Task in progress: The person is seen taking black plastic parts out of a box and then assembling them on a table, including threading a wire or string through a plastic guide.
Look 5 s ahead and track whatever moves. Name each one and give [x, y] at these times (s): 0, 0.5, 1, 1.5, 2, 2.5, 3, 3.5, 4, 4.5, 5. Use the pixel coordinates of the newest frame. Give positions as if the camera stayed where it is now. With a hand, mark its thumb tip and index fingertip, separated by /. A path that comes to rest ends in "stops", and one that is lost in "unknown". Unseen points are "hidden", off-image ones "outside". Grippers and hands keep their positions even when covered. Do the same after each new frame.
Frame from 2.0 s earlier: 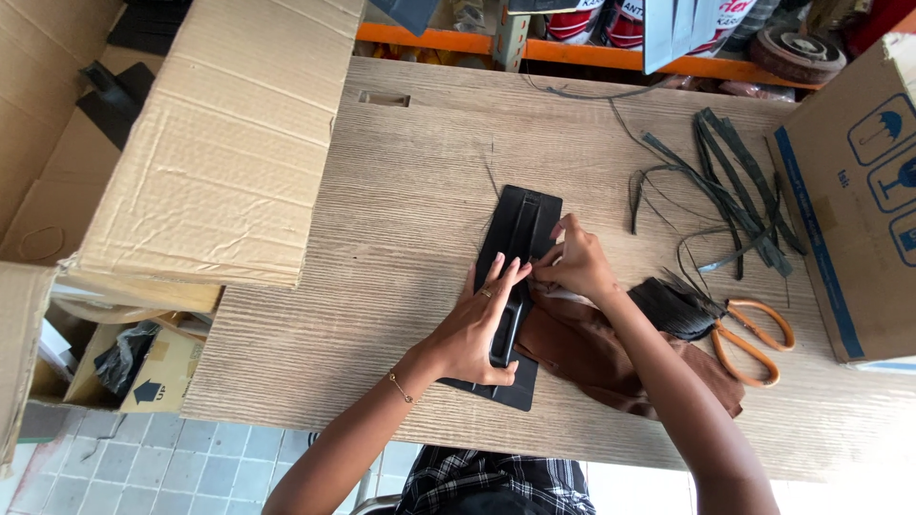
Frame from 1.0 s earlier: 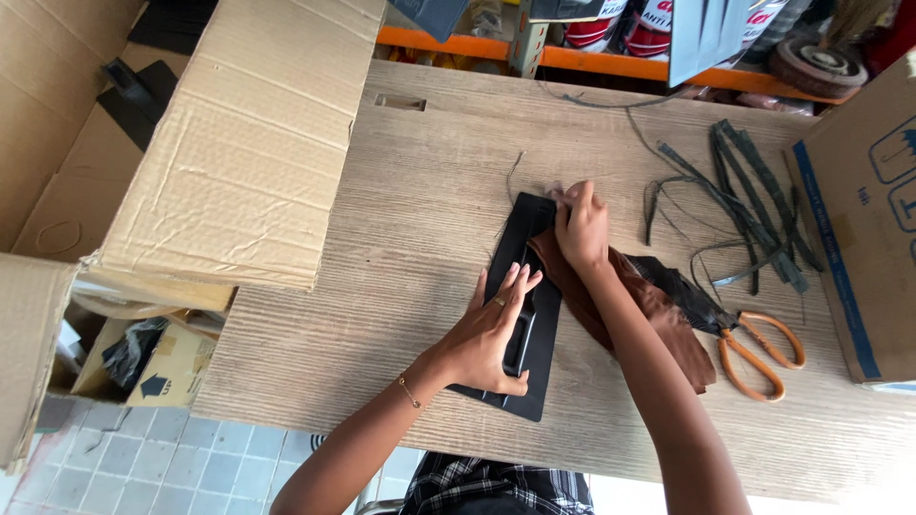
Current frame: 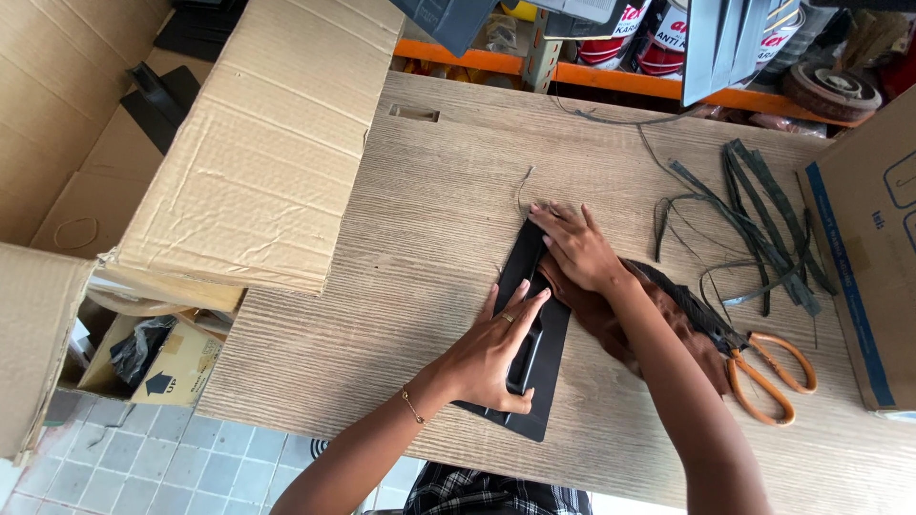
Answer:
brown and dark gray cloth: [651, 323] [655, 330] [656, 326] [654, 328] [647, 327] [659, 341] [656, 335] [653, 333] [652, 323] [638, 310] [659, 338]
right hand: [545, 239]/[530, 214] [545, 254]/[554, 229] [551, 238]/[537, 209] [549, 236]/[551, 220] [541, 237]/[543, 213] [532, 305]/[522, 282] [540, 254]/[537, 230] [534, 277]/[531, 231] [525, 253]/[544, 195] [523, 233]/[553, 182] [550, 254]/[575, 203]

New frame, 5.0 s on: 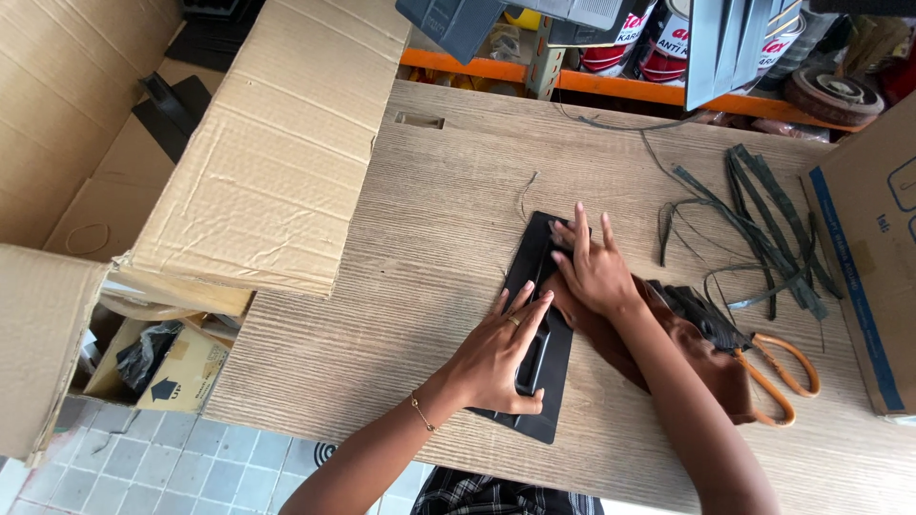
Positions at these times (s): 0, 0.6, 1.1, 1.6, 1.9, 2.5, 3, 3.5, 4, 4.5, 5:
brown and dark gray cloth: [661, 338] [668, 358] [655, 338] [677, 375] [677, 363] [668, 366] [645, 360] [644, 351] [637, 350] [626, 324] [631, 320]
right hand: [552, 255]/[577, 204] [550, 287]/[547, 245] [549, 246]/[558, 210] [558, 324]/[540, 298] [566, 288]/[544, 262] [579, 278]/[582, 242] [574, 275]/[573, 240] [606, 256]/[586, 238] [578, 264]/[568, 234] [576, 237]/[560, 227] [568, 237]/[543, 222]

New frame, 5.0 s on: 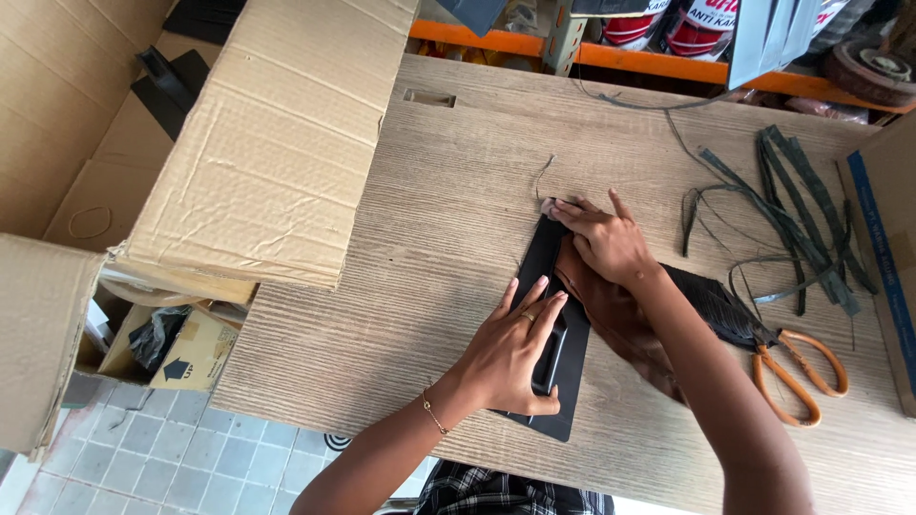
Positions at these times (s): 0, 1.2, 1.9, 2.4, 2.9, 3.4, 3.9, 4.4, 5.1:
black plastic trowel: [551, 318] [556, 311] [557, 310] [560, 309] [558, 306] [557, 306] [559, 304] [565, 305] [549, 314]
brown and dark gray cloth: [644, 318] [682, 366] [673, 319] [713, 369] [695, 323] [684, 311] [690, 376] [702, 355] [701, 341]
left hand: [551, 392]/[552, 294] [546, 411]/[541, 287] [555, 408]/[553, 281] [555, 404]/[549, 288] [548, 390]/[548, 287] [543, 393]/[547, 287] [548, 391]/[546, 285] [559, 390]/[547, 283] [492, 376]/[537, 287]
right hand: [580, 230]/[554, 215] [571, 363]/[539, 343] [572, 254]/[568, 211] [610, 309]/[594, 299] [584, 291]/[591, 250] [622, 227]/[604, 207] [575, 388]/[551, 360] [598, 329]/[583, 308] [612, 257]/[613, 226]

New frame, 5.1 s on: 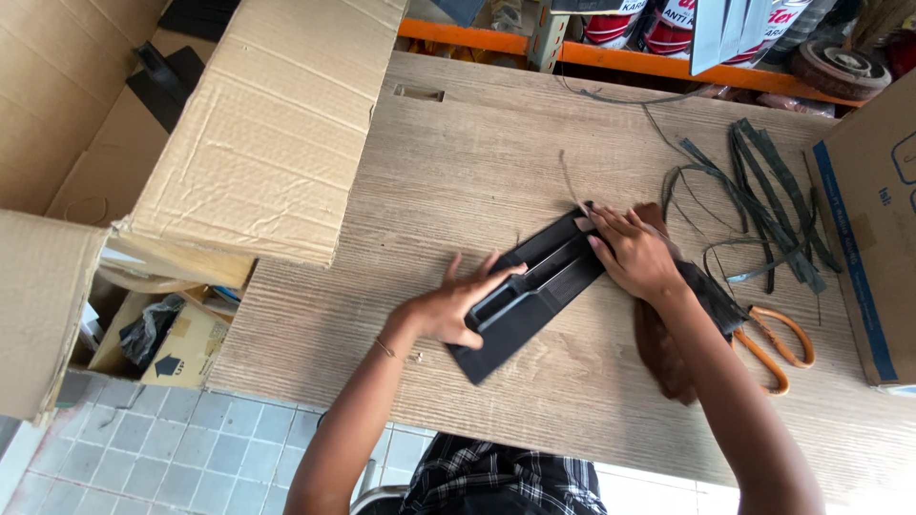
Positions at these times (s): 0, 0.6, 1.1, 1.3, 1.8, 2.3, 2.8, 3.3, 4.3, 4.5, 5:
black plastic trowel: [532, 290] [530, 291] [529, 307] stops
brown and dark gray cloth: [676, 315] [706, 346] [690, 370] [687, 363] [669, 316] [664, 302] [651, 290] [664, 309] [648, 295] [646, 291] [658, 287]
left hand: [479, 351]/[521, 265] [453, 258]/[450, 219] [563, 224]/[515, 178] [547, 217]/[531, 173] [542, 217]/[542, 176] [528, 222]/[540, 176] [533, 220]/[533, 174] [532, 222]/[533, 178] [536, 222]/[538, 178] stops
right hand: [592, 238]/[593, 210] [614, 335]/[630, 314] [568, 419]/[557, 381] [581, 376]/[564, 366] [556, 290]/[541, 252] [592, 231]/[563, 208] [552, 230]/[547, 196] [559, 287]/[545, 249] [543, 280]/[542, 257] [546, 265]/[547, 243] [575, 238]/[553, 202]

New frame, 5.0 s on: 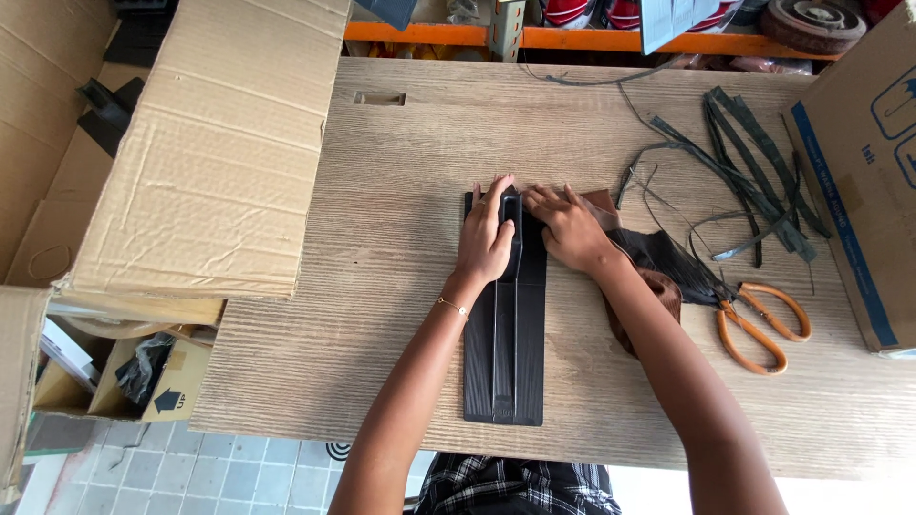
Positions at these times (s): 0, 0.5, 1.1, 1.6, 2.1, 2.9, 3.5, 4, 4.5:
black plastic trowel: [504, 306] [504, 304] [504, 299] [508, 297] [506, 294] [505, 289] [507, 280] stops
brown and dark gray cloth: [641, 272] [665, 316] [657, 341] [658, 336] [658, 335] [649, 330] [648, 323] [637, 329] [633, 325]
left hand: [508, 219]/[507, 174] [506, 215]/[515, 183] [505, 213]/[515, 181] [507, 210]/[516, 179] [508, 207]/[516, 178] [504, 204]/[514, 174] [504, 197]/[514, 168] stops
right hand: [552, 230]/[525, 195] [558, 305]/[523, 269] [560, 410]/[517, 381] [544, 348]/[522, 324] [536, 352]/[525, 350] [535, 373]/[541, 333] [536, 353]/[544, 324] [530, 388]/[501, 367] [514, 404]/[502, 379]

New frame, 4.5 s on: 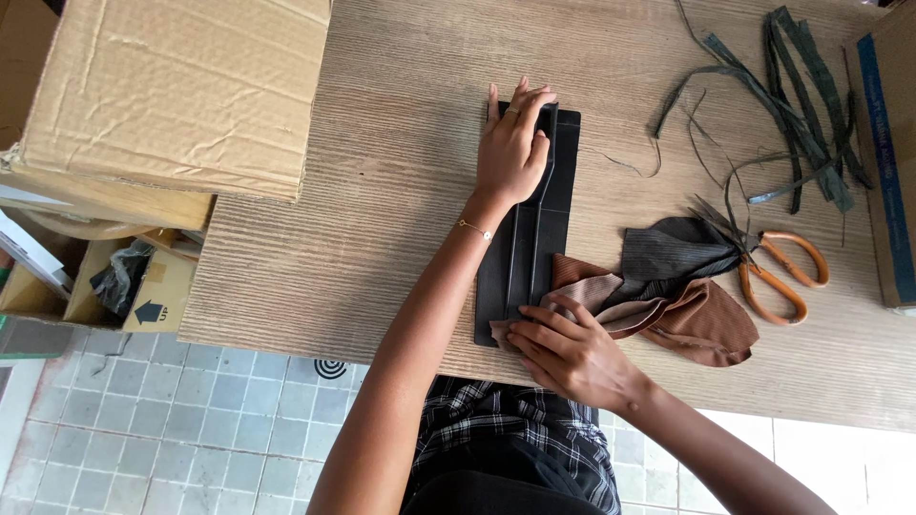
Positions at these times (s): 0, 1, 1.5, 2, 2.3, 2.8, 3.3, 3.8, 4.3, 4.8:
black plastic trowel: [527, 225] [527, 226] [525, 225] [528, 224] [529, 224] [525, 237] [521, 220] [555, 236] [601, 247] [606, 247]
brown and dark gray cloth: [666, 292] [648, 278] [623, 293] [684, 275] [699, 302] [697, 327] [732, 330] [717, 286] [717, 302] [717, 302]
small metal blade: [761, 197] [761, 197] [761, 197] [761, 197] [761, 197] [761, 197] [761, 197] [761, 197] [758, 187] [754, 175]
left hand: [536, 129]/[551, 93] [537, 129]/[551, 95] [541, 134]/[552, 100] [542, 128]/[557, 96] [542, 128]/[558, 96] [536, 136]/[545, 103] [478, 168]/[443, 133] [539, 298]/[501, 272] [698, 284]/[646, 258] [757, 220]/[764, 158]
right hand: [522, 361]/[512, 335] [495, 298]/[494, 238] [499, 406]/[483, 351] [558, 273]/[571, 217] [559, 357]/[569, 279] [499, 402]/[517, 321] [577, 291]/[591, 265] [636, 199]/[623, 160] [784, 197]/[791, 163] [748, 182]/[754, 172]

